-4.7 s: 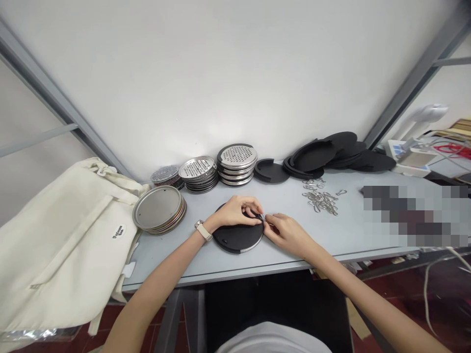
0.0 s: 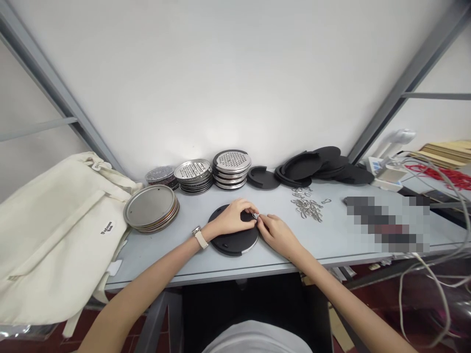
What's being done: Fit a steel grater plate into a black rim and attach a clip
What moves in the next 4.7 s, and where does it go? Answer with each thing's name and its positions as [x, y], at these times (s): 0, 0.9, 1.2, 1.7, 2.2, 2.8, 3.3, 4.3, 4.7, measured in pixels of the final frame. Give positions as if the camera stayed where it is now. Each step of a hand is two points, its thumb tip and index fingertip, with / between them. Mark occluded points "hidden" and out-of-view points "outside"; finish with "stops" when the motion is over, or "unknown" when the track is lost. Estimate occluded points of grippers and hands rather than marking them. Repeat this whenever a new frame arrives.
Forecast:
left hand: [255, 220]/[259, 216] [255, 220]/[260, 216] [254, 219]/[260, 215] [255, 221]/[260, 214] [255, 221]/[258, 212] [254, 221]/[257, 213] [254, 221]/[257, 213] [254, 222]/[258, 206] [255, 222]/[257, 207]

